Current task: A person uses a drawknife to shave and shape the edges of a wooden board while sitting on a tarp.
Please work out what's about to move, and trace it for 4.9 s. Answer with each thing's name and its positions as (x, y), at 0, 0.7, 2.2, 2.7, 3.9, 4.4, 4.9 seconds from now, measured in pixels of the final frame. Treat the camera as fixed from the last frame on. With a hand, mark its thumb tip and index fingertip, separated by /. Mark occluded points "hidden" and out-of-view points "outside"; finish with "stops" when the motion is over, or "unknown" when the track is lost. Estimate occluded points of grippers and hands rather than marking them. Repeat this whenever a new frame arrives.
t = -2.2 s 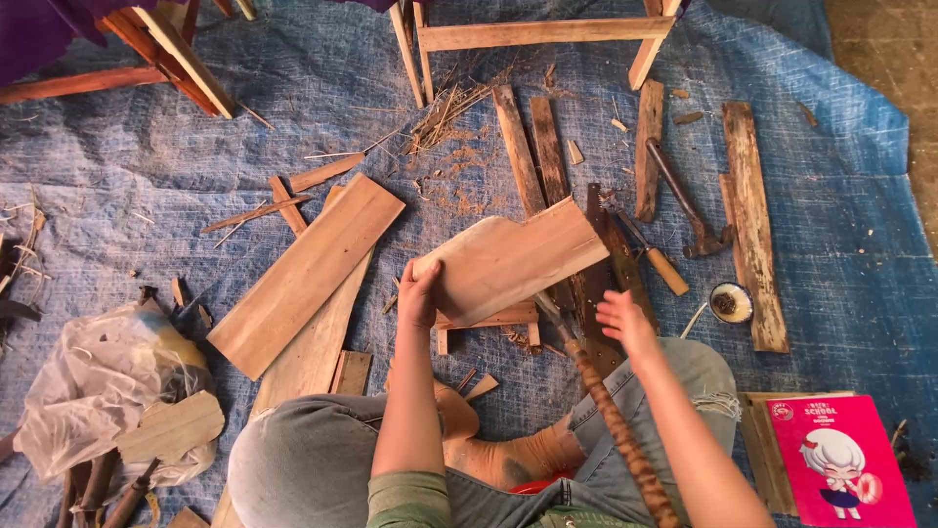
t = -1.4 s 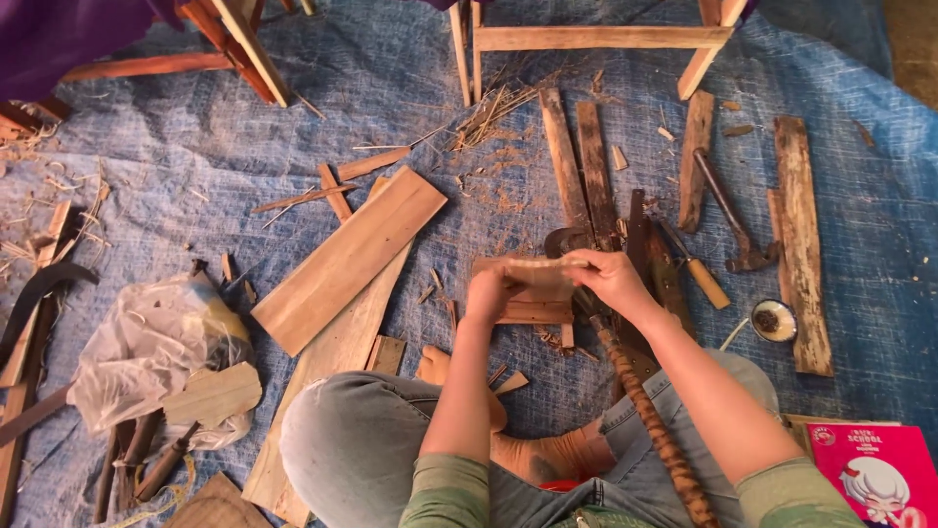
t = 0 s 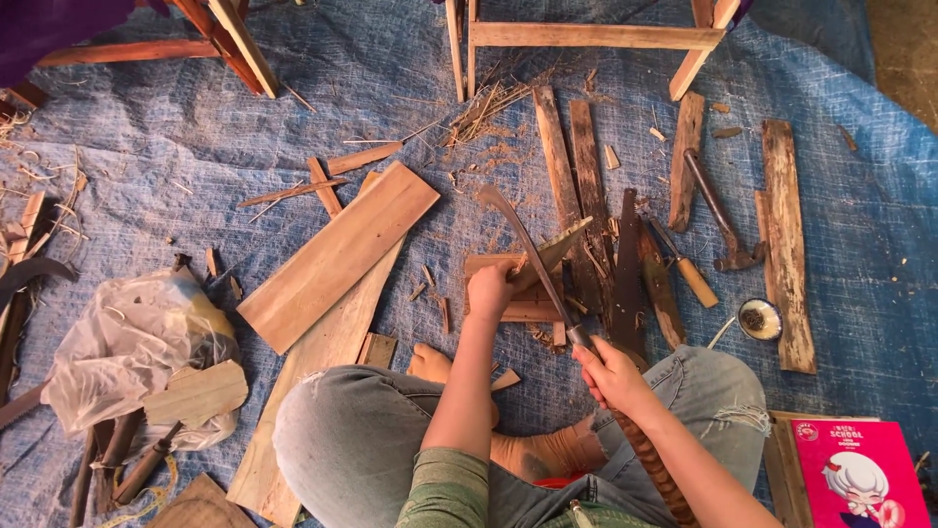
hooked machete with a long ribbed wooden handle: (580, 340) (583, 344) (596, 351) (588, 351) (582, 331) (586, 337) (590, 340)
left hand: (509, 285)/(518, 272) (518, 284)/(518, 273) (513, 295)/(514, 282) (517, 286)/(510, 293) stops
right hand: (578, 346)/(579, 365) (578, 352)/(585, 371) (592, 362)/(588, 366) (581, 360)/(590, 380) (571, 330)/(573, 330) (563, 335)/(576, 349) (561, 342)/(577, 344)

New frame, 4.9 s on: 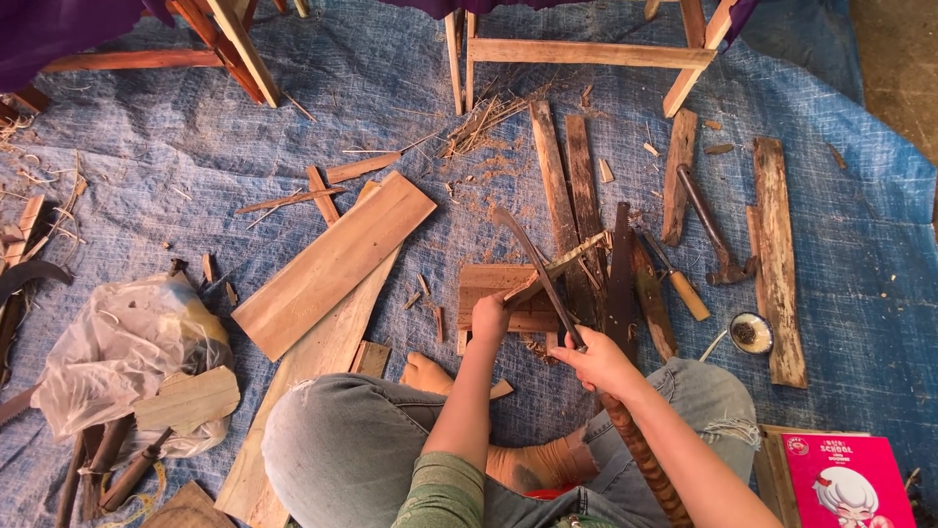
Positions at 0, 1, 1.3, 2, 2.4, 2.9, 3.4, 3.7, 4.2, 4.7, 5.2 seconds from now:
short wooden board with a curved notched edge: (554, 273) (553, 270) (564, 260) (560, 269) (556, 273) (573, 271) (552, 282) (556, 280) (571, 290) (601, 295) (507, 284)
hooked machete with a long ribbed wooden handle: (583, 348) (579, 340) (590, 341) (585, 340) (582, 329) (594, 337) (573, 336) (586, 333) (596, 325) (609, 325) (604, 328)
left hand: (516, 301)/(512, 300) (518, 299)/(513, 303) (523, 285)/(524, 277) (520, 294)/(519, 288) (501, 311)/(494, 297) (529, 287)/(517, 288) (506, 330)/(488, 303) (521, 299)/(505, 279) (541, 316)/(518, 318) (577, 325)/(567, 321) (481, 285)/(478, 286)
right hand: (556, 351)/(571, 353) (564, 334)/(568, 350) (571, 338)/(574, 360) (573, 338)/(577, 355) (568, 328)/(575, 346) (585, 336)/(587, 356) (562, 338)/(565, 355) (573, 327)/(576, 347) (581, 315)/(583, 336) (589, 308)/(591, 326) (596, 321)/(591, 343)

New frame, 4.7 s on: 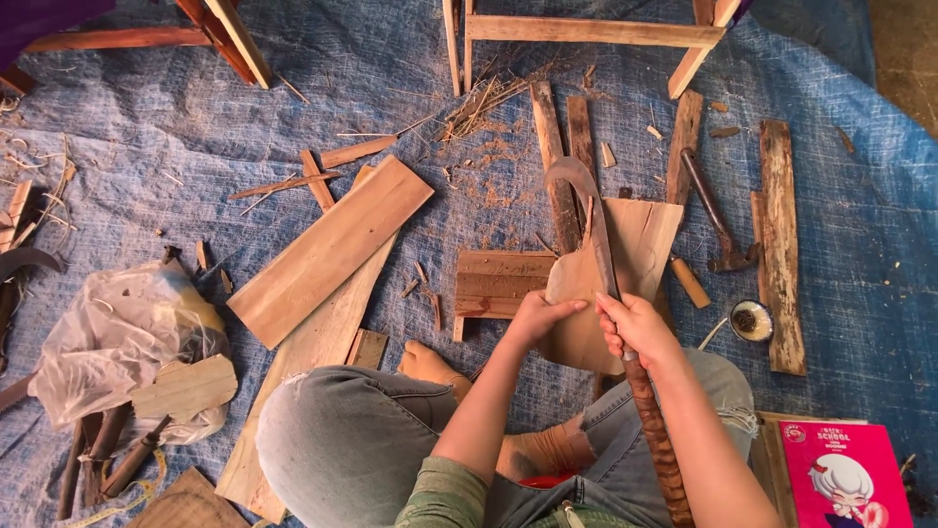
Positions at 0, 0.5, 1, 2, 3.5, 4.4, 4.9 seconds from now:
short wooden board with a curved notched edge: (610, 279) (512, 266) (516, 272) stops
hooked machete with a long ribbed wooden handle: (617, 311) (616, 303) (579, 303) (584, 274) (579, 272) (572, 297) (561, 307)
left hand: (585, 309)/(574, 304) (485, 266)/(482, 267) (498, 272)/(492, 269) stops
right hand: (598, 293)/(599, 311) (604, 306)/(598, 327) (570, 323)/(578, 330) (585, 298)/(588, 316) (582, 288)/(589, 312) (571, 307)/(580, 323) (561, 315)/(569, 327)

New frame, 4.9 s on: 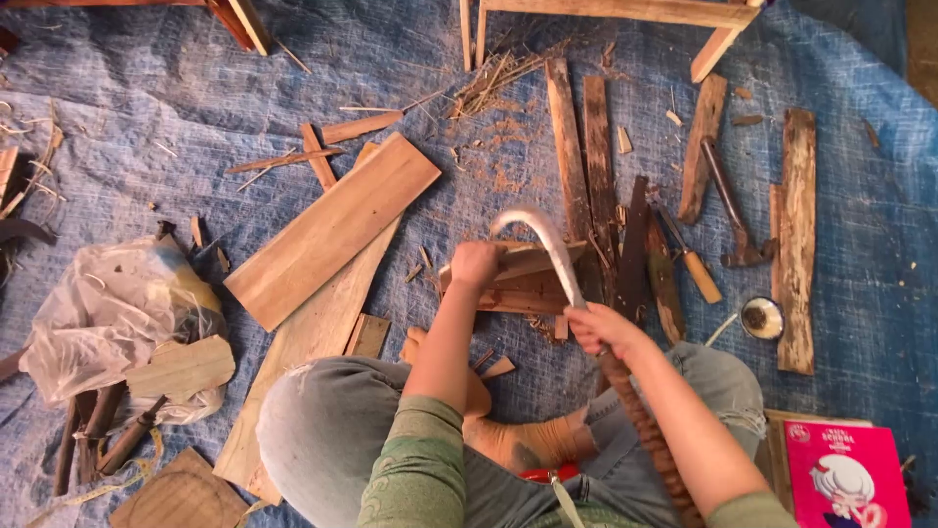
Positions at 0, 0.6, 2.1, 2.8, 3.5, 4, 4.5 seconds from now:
short wooden board with a curved notched edge: (519, 264) (566, 264) (634, 330) (638, 321) (569, 273) (540, 267) (513, 287)
hooked machete with a long ribbed wooden handle: (583, 312) (749, 482) (749, 482) (749, 482) (749, 482) (784, 419) (700, 421)
left hand: (500, 265)/(495, 262) (535, 283)/(523, 272) (496, 230)/(510, 239) (605, 332)/(601, 291) (543, 290)/(536, 287) (510, 294)/(512, 280) (502, 292)/(509, 290)
right hand: (567, 309)/(575, 321) (630, 282)/(630, 276) (727, 302)/(699, 304) (703, 312)/(696, 309) (579, 351)/(608, 321) (643, 345)/(640, 341) (588, 373)/(580, 369)

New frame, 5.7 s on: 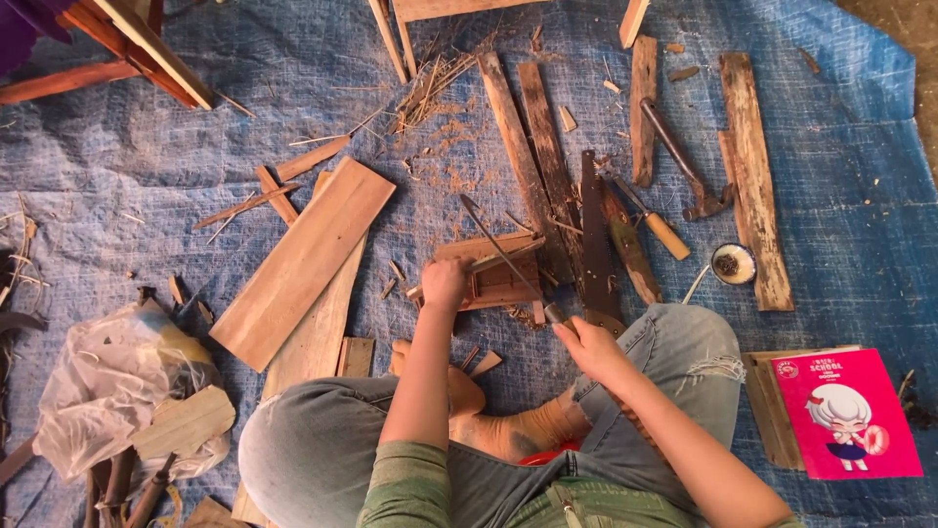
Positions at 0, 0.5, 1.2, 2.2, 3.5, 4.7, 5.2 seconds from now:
short wooden board with a curved notched edge: (485, 264) (483, 270) (486, 267) (515, 238) (483, 231) (533, 276) (493, 256)
hooked machete with a long ribbed wooden handle: (558, 317) (556, 318) (560, 321) (552, 322) (619, 292) (599, 350) (599, 350)
left hand: (470, 270)/(473, 270) (471, 269)/(478, 269) (469, 268)/(477, 264) (494, 266)/(488, 260) (463, 254)/(452, 245) (492, 246)/(479, 211) (446, 217)/(440, 207)
right hand: (559, 324)/(571, 331) (559, 326)/(572, 339) (575, 317)/(566, 338) (574, 316)/(567, 338) (625, 294)/(613, 307) (570, 285)/(565, 274) (545, 310)/(555, 275)

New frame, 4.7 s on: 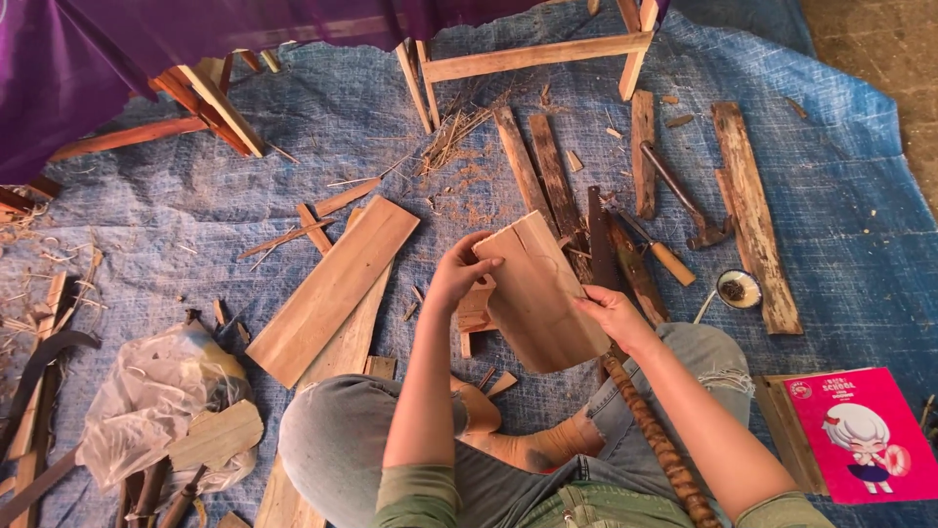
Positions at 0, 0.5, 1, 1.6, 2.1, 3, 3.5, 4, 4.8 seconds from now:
short wooden board with a curved notched edge: (539, 292) (503, 275) (527, 282) (553, 281) (538, 281) (508, 296) (506, 317) (505, 332) (506, 335)
left hand: (500, 264)/(489, 235) (459, 239)/(454, 232) (442, 258)/(441, 250) (483, 280)/(481, 271) (504, 289)/(500, 269) (480, 274)/(476, 266) (497, 286)/(495, 281) (505, 294)/(504, 286) (504, 293)/(502, 286)
right hand: (575, 300)/(570, 291) (553, 326)/(562, 293) (562, 314)/(562, 309) (589, 313)/(592, 310) (579, 313)/(580, 308) (585, 331)/(602, 307) (525, 283)/(543, 237) (512, 288)/(514, 263) (524, 293)/(511, 262)

